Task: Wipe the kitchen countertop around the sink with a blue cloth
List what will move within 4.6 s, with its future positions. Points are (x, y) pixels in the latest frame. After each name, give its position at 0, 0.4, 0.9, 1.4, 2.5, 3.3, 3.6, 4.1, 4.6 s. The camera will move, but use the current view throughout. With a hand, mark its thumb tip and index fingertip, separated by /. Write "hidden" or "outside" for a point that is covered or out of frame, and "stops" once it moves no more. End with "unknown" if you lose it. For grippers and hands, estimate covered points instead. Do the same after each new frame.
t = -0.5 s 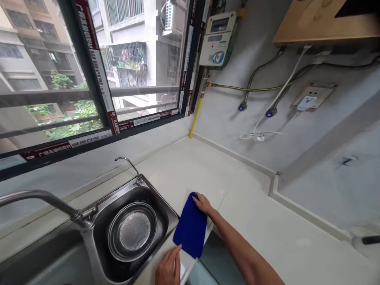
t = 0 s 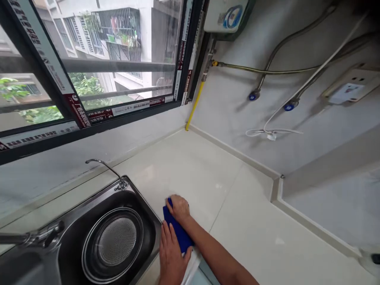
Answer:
blue cloth: (178, 228) (178, 246) (175, 236) (178, 227) (177, 242) (177, 227) (180, 243) (181, 241) (179, 225)
left hand: (184, 243)/(170, 225) (170, 257)/(173, 238) (168, 252)/(156, 231) (175, 243)/(163, 224) (178, 240)/(161, 222) (181, 240)/(161, 222) (181, 243)/(163, 223) (180, 243)/(163, 222) (177, 246)/(161, 220)
right hand: (169, 199)/(171, 201) (167, 230)/(168, 225) (178, 203)/(178, 205) (169, 194)/(172, 194) (170, 223)/(173, 224) (170, 192)/(172, 192) (167, 219)/(171, 220) (166, 221)/(169, 224) (189, 190)/(184, 193)

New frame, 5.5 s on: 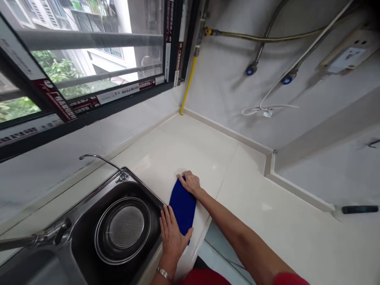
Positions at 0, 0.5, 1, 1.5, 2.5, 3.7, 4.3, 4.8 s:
blue cloth: (183, 206) (176, 209) (181, 213) (182, 213) (183, 221) (183, 213) (183, 218) (185, 230)
left hand: (186, 227)/(167, 209) (184, 226)/(171, 211) (184, 224)/(170, 210) (184, 225)/(171, 210) (184, 225)/(172, 211) (184, 223)/(172, 209) (184, 225)/(173, 209) (178, 237)/(170, 220)
right hand: (179, 175)/(182, 177) (170, 180)/(173, 182) (169, 187)/(172, 188) (170, 192)/(172, 192) (171, 200)/(172, 200) (172, 183)/(173, 184) (175, 193)/(177, 195) (191, 214)/(191, 207)

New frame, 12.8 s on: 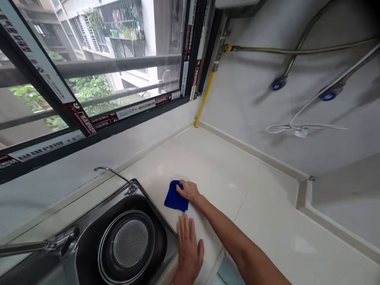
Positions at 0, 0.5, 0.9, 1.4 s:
blue cloth: (176, 196) (196, 225) (194, 231) (192, 232)
left hand: (196, 238)/(192, 219) (192, 255)/(184, 235) (188, 247)/(177, 226) (196, 248)/(182, 228)
right hand: (178, 186)/(180, 186) (196, 196)/(196, 197) (196, 198)/(195, 197) (184, 200)/(187, 200)

